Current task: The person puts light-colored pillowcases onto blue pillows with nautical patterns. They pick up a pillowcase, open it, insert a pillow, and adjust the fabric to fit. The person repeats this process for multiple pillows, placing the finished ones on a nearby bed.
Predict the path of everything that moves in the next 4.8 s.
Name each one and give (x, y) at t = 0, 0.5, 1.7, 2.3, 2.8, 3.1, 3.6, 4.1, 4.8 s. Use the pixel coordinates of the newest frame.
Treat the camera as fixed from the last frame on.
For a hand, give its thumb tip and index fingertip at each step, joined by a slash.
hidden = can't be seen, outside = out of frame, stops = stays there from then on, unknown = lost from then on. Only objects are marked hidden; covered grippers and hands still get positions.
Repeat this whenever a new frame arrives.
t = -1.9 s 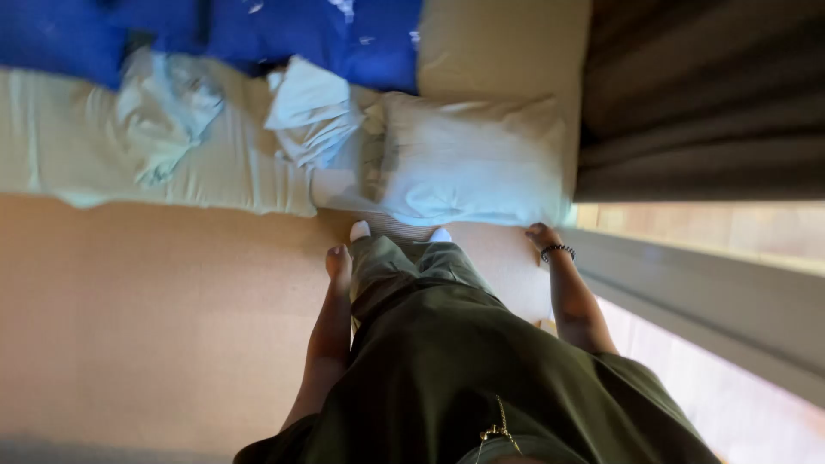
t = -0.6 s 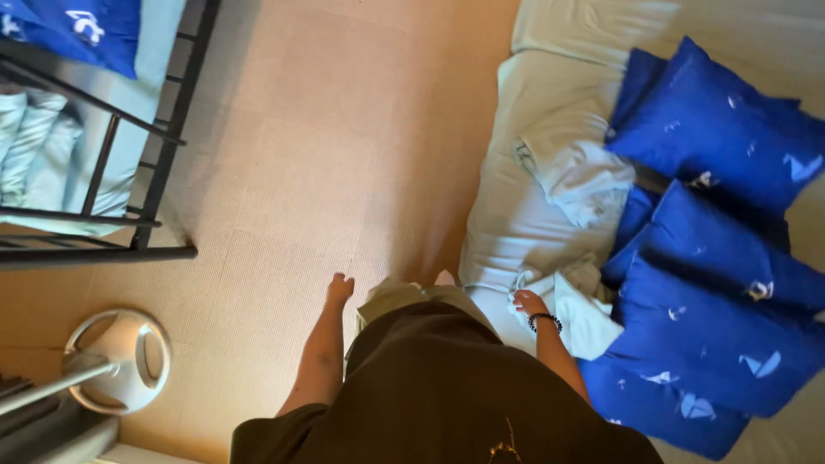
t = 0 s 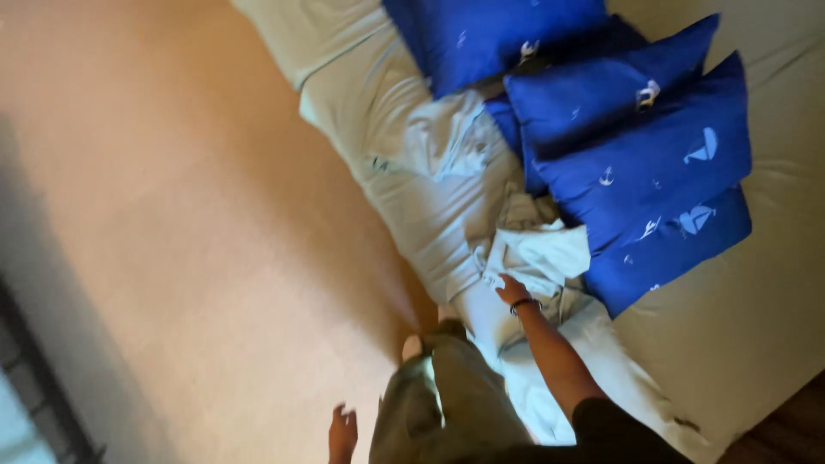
light blue-green pillowcase: (544, 255) (575, 293) outside outside outside outside outside (217, 428) outside
left hand: (356, 402)/(342, 393) (366, 381)/(354, 373) (64, 461)/(87, 422) (119, 448)/(95, 436) outside outside outside outside outside
right hand: (494, 288)/(498, 271) (544, 294)/(547, 277) outside outside outside outside outside (122, 199)/(102, 193) outside

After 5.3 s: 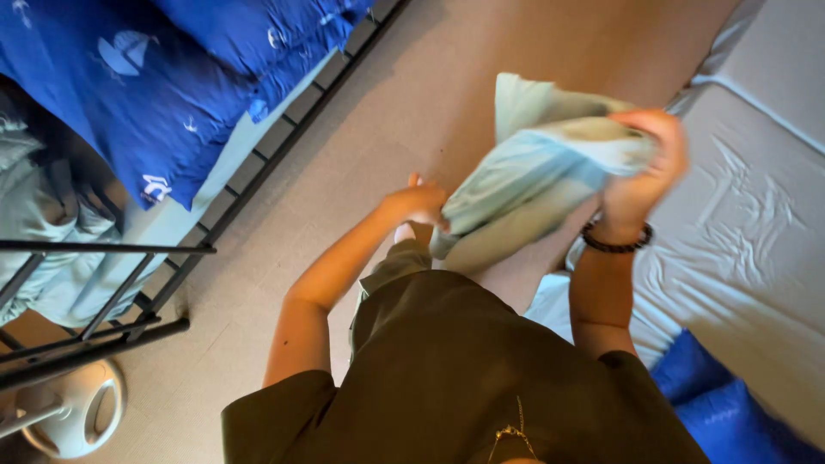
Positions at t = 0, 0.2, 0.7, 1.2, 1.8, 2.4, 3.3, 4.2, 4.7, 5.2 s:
light blue-green pillowcase: (535, 174) (621, 141) (614, 73) (474, 61) (498, 64) (530, 17) (437, 57) (521, 66) (525, 79) (410, 88)
left hand: (449, 229)/(440, 214) (392, 222)/(392, 213) (464, 136)/(464, 126) outside (804, 221)/outside (515, 12)/outside (262, 32)/(256, 18) (670, 281)/(679, 259) outside (424, 66)/(408, 54)
right hand: (620, 128)/(629, 122) (778, 91)/(797, 84) outside (536, 11)/outside outside outside outside (527, 10)/outside (541, 6)/outside (431, 24)/(422, 7)

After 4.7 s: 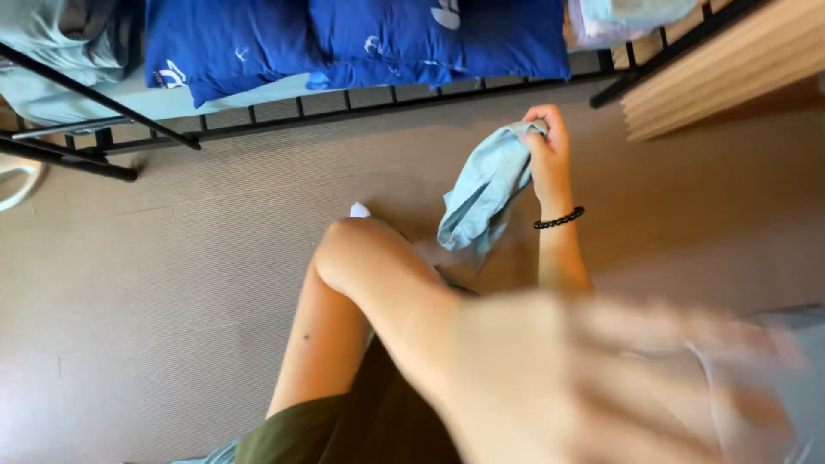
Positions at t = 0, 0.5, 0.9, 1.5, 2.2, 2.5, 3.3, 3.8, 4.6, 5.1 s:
light blue-green pillowcase: (487, 187) (380, 142) (313, 108) (300, 77) (302, 96) (285, 88) (308, 114) (264, 112) (313, 104) (309, 91)
left hand: (657, 408)/(717, 368) (398, 132)/(389, 114) (306, 75)/(286, 45) (301, 24)/(281, 5) (226, 63)/(224, 41) (220, 52)/(209, 37) (253, 99)/(254, 92) (275, 86)/(285, 72) (269, 77)/(269, 58) (266, 48)/(263, 33)
right hand: (525, 136)/(526, 122) (425, 100)/(424, 83) (333, 68)/(337, 54) (327, 42)/(318, 29) (377, 76)/(378, 54) (352, 72)/(344, 47) (350, 98)/(346, 82) (264, 144)/(296, 37) (351, 92)/(349, 72) (356, 83)/(352, 70)

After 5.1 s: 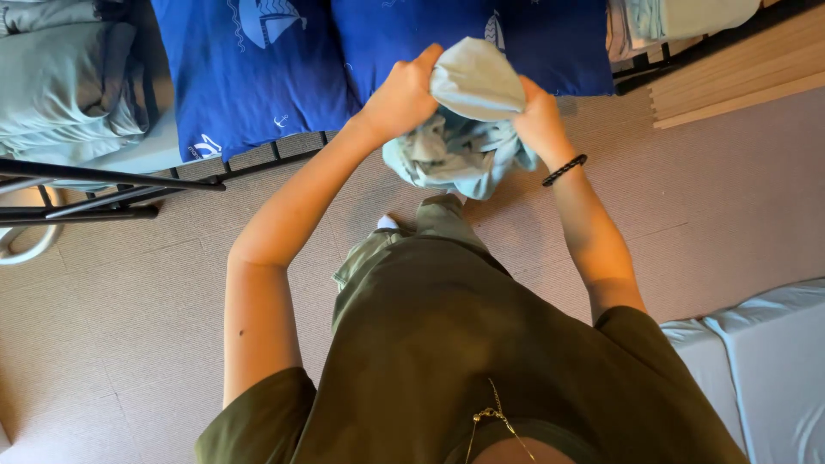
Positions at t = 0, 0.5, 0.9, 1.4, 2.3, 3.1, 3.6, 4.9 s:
light blue-green pillowcase: (464, 119) (458, 105) (448, 126) (448, 109) (441, 101) (441, 105) (435, 183) (400, 250)
left hand: (439, 77)/(438, 60) (407, 49)/(402, 41) (369, 98)/(368, 93) (373, 96)/(376, 62) (350, 43)/(351, 29) (323, 99)/(310, 73) (334, 156)/(334, 145) (331, 305)/(342, 288)
right hand: (504, 106)/(502, 92) (504, 112)/(507, 97) (503, 138)/(511, 95) (519, 107)/(527, 75) (515, 116)/(523, 87) (550, 88)/(561, 71) (529, 156)/(526, 136) (463, 197)/(449, 182)

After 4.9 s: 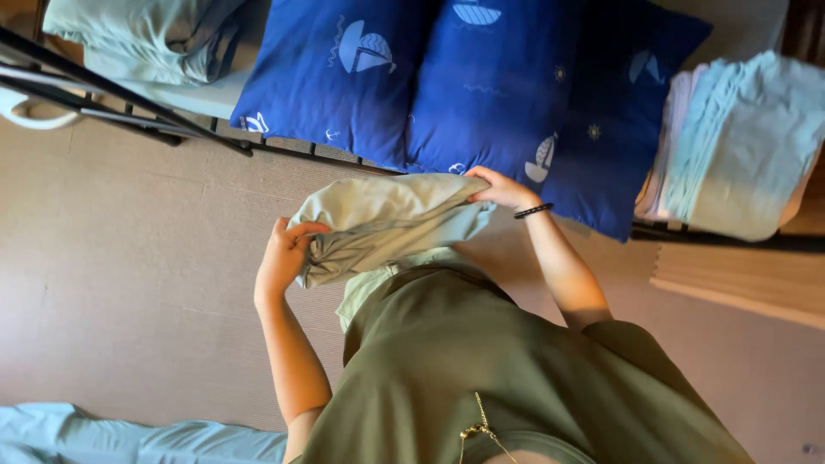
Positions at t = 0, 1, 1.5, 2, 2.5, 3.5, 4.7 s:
light blue-green pillowcase: (389, 222) (272, 365) (252, 388) (211, 415) (226, 429) (146, 383) (167, 319)
blue sailboat-pattern pillow: (342, 67) (315, 6) outside (361, 81) (311, 301) (322, 253) (269, 323)
left hand: (305, 240)/(322, 229) (289, 389)/(273, 369) (233, 421)/(215, 405) (205, 439)/(188, 423) (206, 449)/(187, 437) outside (274, 387)/(258, 399)
right hand: (467, 203)/(460, 184) (344, 98)/(366, 99) outside (478, 62)/(485, 66) (340, 317)/(353, 319) (163, 288)/(156, 282) (130, 222)/(107, 216)

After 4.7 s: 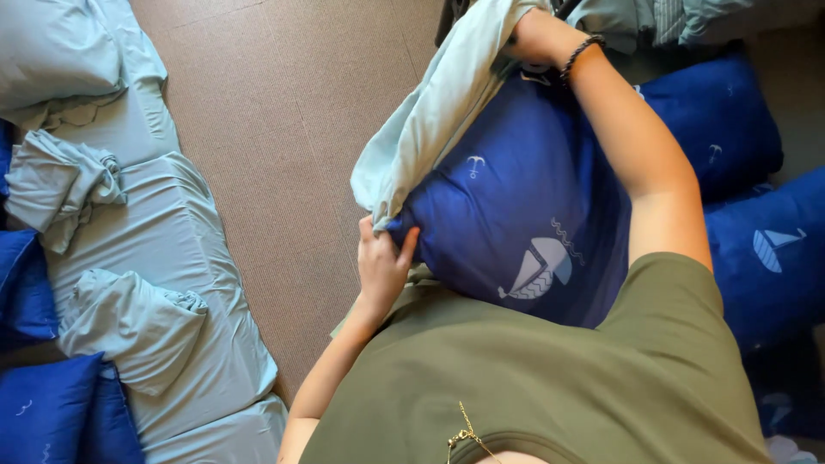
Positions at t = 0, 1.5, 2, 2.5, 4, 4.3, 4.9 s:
light blue-green pillowcase: (432, 116) (434, 124) (454, 119) (457, 121) (487, 151) (499, 157) (496, 144)
blue sailboat-pattern pillow: (528, 206) (526, 213) (523, 205) (522, 205) (545, 244) (549, 243) (541, 238)
left hand: (415, 234)/(393, 224) (397, 226)/(407, 199) (399, 232)/(399, 195) (403, 235)/(394, 198) (445, 244)/(453, 234) (428, 253)/(443, 244) (416, 235)/(401, 219)
right hand: (495, 56)/(489, 36) (490, 58)/(479, 53) (546, 7)/(546, 4) (529, 42)/(518, 17) (589, 78)/(589, 63) (585, 99)/(602, 85) (578, 138)/(582, 100)

